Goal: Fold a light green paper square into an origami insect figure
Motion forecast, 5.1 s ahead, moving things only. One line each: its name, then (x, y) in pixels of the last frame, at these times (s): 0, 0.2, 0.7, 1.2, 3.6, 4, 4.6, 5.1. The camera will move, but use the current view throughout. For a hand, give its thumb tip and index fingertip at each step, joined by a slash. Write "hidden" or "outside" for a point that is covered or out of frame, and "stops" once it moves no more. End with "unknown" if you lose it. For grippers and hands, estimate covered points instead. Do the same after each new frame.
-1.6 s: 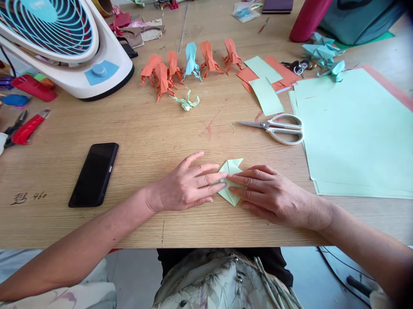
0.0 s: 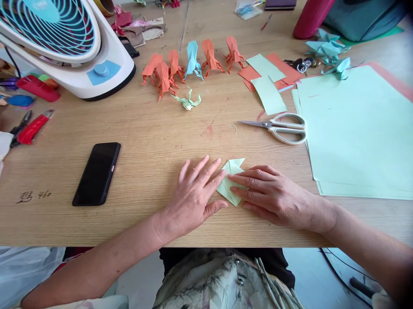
light green folded origami paper: (230, 181) (230, 181) (229, 183) (228, 182) (215, 159) (222, 170) (217, 170) (216, 178)
left hand: (229, 206)/(226, 173) (231, 199)/(229, 167) (218, 197)/(229, 173) (205, 203)/(220, 181) (211, 151)/(206, 151) (222, 165)/(217, 156) (226, 170)/(215, 172) (221, 162)/(215, 170)

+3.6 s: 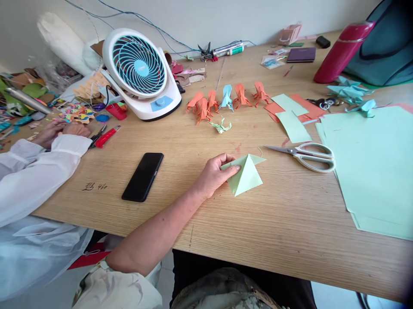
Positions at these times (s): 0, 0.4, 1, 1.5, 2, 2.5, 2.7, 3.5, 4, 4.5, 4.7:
light green folded origami paper: (245, 174) (252, 185) (247, 184) (246, 191) (246, 196) (248, 189) (250, 184) (255, 178) (255, 181) (255, 187) (252, 183)
left hand: (243, 167)/(237, 167) (253, 179)/(247, 172) (255, 185)/(244, 186) (252, 177)/(245, 183) (249, 178)/(245, 186) (249, 170)/(245, 181) (250, 169)/(248, 178) (257, 182)/(249, 179) (257, 188)/(246, 186) (258, 188)/(246, 190) (254, 182)/(241, 185)

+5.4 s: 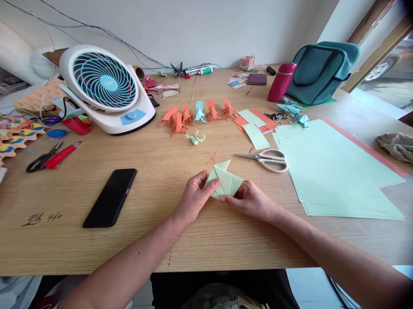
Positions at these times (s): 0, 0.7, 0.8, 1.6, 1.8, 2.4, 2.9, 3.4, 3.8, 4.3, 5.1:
light green folded origami paper: (225, 181) (225, 193) (223, 192) (214, 181) (217, 179) (223, 175) (226, 186) (227, 192) stops
left hand: (221, 180)/(212, 189) (218, 179)/(207, 193) (216, 177)/(205, 191) (205, 168)/(194, 184) (207, 167)/(198, 183) (211, 169)/(208, 181) (216, 179)/(213, 176) (224, 208)/(227, 206) (221, 206)/(223, 211) (225, 201)/(225, 204) (225, 197)/(225, 200)
right hand: (220, 201)/(237, 203) (219, 202)/(226, 201) (218, 202)/(231, 204) (221, 202)/(231, 207) (228, 190)/(243, 198) (244, 173)/(243, 174) (238, 196)/(227, 195) (237, 202)/(232, 203) (242, 202)/(241, 208) (243, 200)/(244, 204) (241, 198)/(245, 200)

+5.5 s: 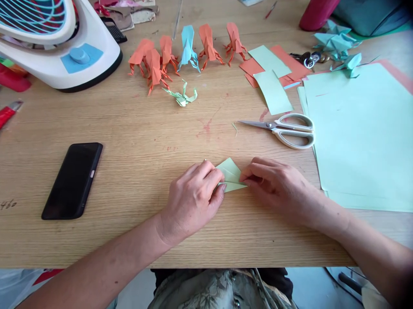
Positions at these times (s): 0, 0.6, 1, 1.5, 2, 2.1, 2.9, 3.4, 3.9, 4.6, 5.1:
left hand: (218, 183)/(219, 186) (217, 182)/(219, 186) (216, 182)/(219, 187) (212, 183)/(220, 184) (208, 200)/(223, 195) (209, 207)/(226, 197) (212, 201)/(226, 187) (211, 206)/(226, 188) (216, 220)/(228, 190) (217, 229)/(230, 192) (219, 226)/(226, 185)
right hand: (252, 181)/(248, 186) (253, 180)/(249, 185) (254, 176)/(252, 182) (266, 194)/(242, 189) (263, 193)/(242, 189) (262, 193)/(242, 189) (255, 213)/(236, 207) (242, 207)/(227, 196) (245, 206)/(235, 201) (253, 217)/(238, 209) (256, 219)/(240, 212)

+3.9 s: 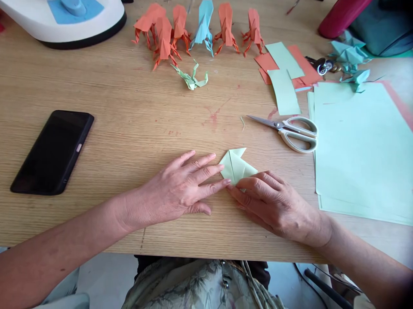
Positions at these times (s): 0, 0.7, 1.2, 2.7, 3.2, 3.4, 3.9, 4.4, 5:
light green folded origami paper: (236, 167) (237, 169) (238, 171) (238, 172) (239, 161) (248, 156) (233, 175) (228, 179) (228, 178)
left hand: (212, 212)/(228, 184) (212, 220)/(230, 185) (214, 218)/(227, 178) (224, 213)/(227, 179) (232, 174)/(232, 145) (252, 166)/(238, 139) (246, 186)/(238, 154) (239, 173)/(228, 163) (215, 189)/(222, 186)
right hand: (244, 201)/(234, 194) (250, 211)/(236, 203) (254, 214)/(238, 206) (263, 192)/(256, 179) (245, 176)/(254, 170) (250, 175)/(262, 161) (259, 178)/(242, 174) (244, 189)/(237, 191) (239, 190)/(236, 195)

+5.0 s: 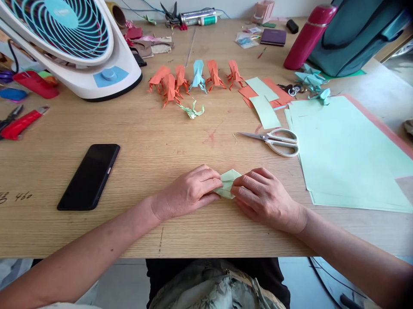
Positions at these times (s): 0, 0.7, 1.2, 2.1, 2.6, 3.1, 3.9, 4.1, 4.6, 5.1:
left hand: (219, 194)/(224, 190) (217, 183)/(222, 186) (216, 179)/(221, 183) (201, 186)/(214, 181) (193, 187)/(211, 179) (200, 194)/(217, 185) (210, 213)/(219, 183) (213, 216)/(220, 183) (222, 232)/(224, 186) (222, 231)/(223, 185)
right hand: (238, 192)/(236, 198) (235, 187)/(232, 186) (236, 184)/(233, 189) (238, 184)/(233, 188) (238, 184)/(235, 189) (238, 184)/(235, 189) (248, 197)/(234, 196) (248, 201)/(234, 199) (249, 207)/(237, 203) (247, 208)/(236, 198)

